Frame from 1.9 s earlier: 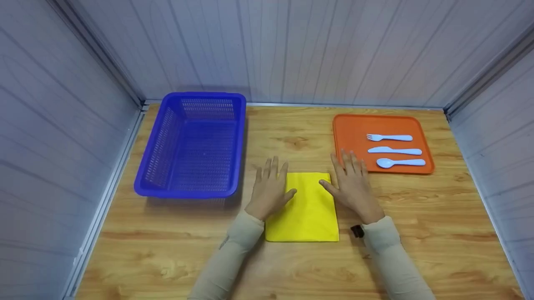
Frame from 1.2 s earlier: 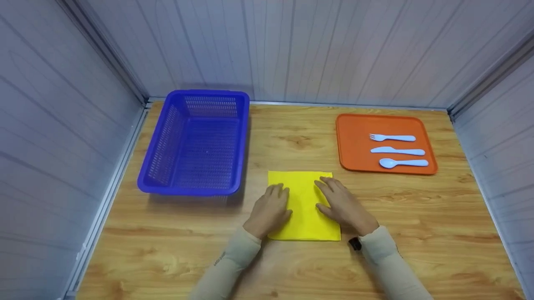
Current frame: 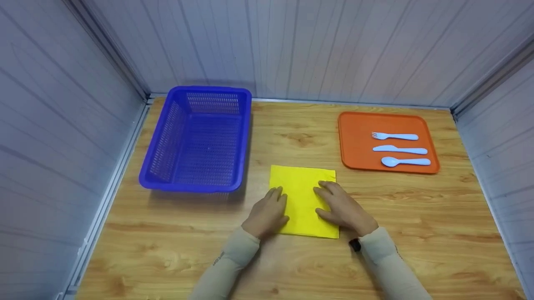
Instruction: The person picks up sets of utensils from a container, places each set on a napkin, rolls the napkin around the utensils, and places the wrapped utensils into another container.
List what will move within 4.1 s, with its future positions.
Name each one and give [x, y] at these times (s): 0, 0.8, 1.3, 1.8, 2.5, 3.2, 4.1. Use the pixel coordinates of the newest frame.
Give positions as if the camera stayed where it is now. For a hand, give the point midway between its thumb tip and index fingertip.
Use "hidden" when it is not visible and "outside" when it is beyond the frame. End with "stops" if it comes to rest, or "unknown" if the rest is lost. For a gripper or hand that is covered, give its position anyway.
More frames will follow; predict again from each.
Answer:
yellow napkin: [303, 201] [302, 191] [303, 186] stops
left hand: [283, 205] [275, 189] [278, 180] [280, 176] [280, 177] [299, 165] [350, 166]
right hand: [313, 198] [311, 192] [310, 189] [312, 189] [311, 188] [327, 174] [403, 159]

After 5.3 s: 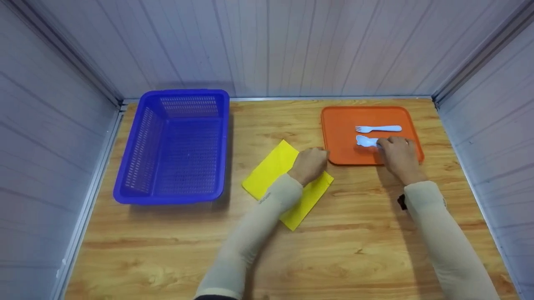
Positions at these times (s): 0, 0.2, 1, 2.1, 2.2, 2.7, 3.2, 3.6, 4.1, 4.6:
white plastic spoon: [378, 144] [360, 142] [292, 151] [276, 160] stops
left hand: [321, 157] [300, 160] [255, 183] [255, 189] [255, 188] [268, 177] [312, 159] [333, 158] stops
right hand: [376, 145] [358, 142] [289, 151] [272, 162] [271, 162] [281, 155] [334, 139] [372, 138] [380, 142] [380, 141]

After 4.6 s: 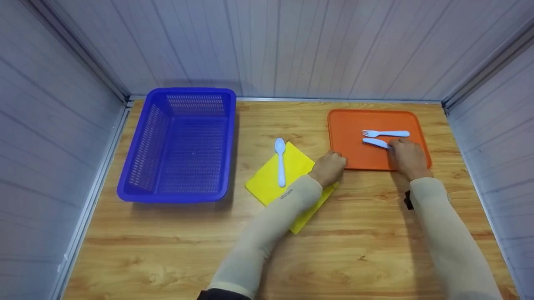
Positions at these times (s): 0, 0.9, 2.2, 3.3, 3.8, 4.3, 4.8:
white plastic knife: [389, 147] [335, 146] [289, 162] stops
left hand: [338, 164] [272, 169] [257, 184] [257, 185] [267, 174] [314, 156] [342, 161]
right hand: [387, 146] [331, 146] [288, 162] [285, 159] [297, 154] [356, 132] [381, 133]

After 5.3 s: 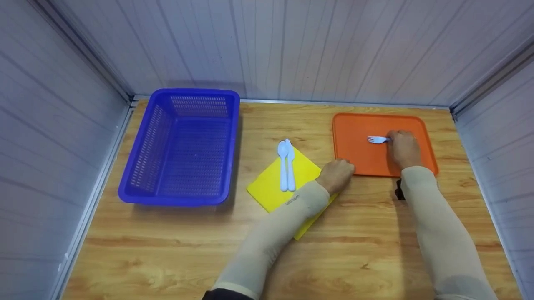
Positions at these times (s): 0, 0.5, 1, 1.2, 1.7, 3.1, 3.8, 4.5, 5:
white plastic fork: [390, 140] [380, 142] [332, 156] [313, 162] [290, 169] [280, 176] stops
left hand: [346, 171] [332, 168] [284, 174] [270, 183] [263, 193] [276, 209] [277, 219] [270, 204] [273, 192]
right hand: [386, 138] [378, 139] [330, 151] [313, 154] [294, 160] [304, 192] [304, 216] [305, 205] [309, 199]

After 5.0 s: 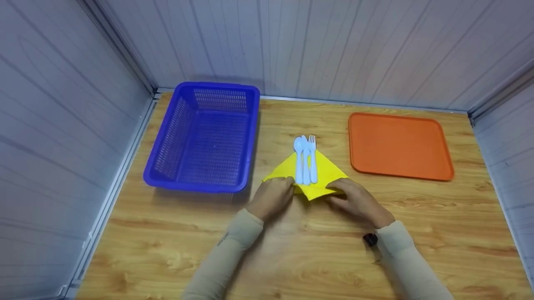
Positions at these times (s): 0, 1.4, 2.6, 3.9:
left hand: [288, 185] [273, 172] [313, 186] unknown
right hand: [323, 194] [331, 175] stops

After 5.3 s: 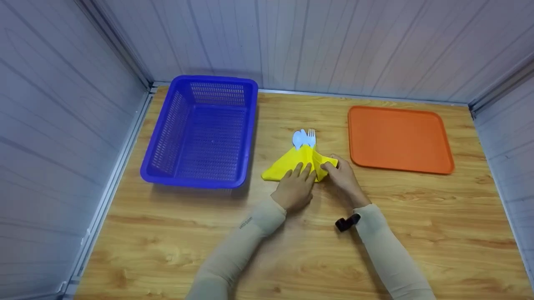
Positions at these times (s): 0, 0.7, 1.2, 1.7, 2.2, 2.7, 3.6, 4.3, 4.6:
left hand: [311, 181] [310, 180] [293, 183] [292, 185] [292, 191] [300, 190] [295, 190] [294, 185] [288, 176]
right hand: [321, 163] [318, 161] [310, 163] [308, 168] [303, 168] [301, 168] [302, 169] [297, 171] [297, 172]

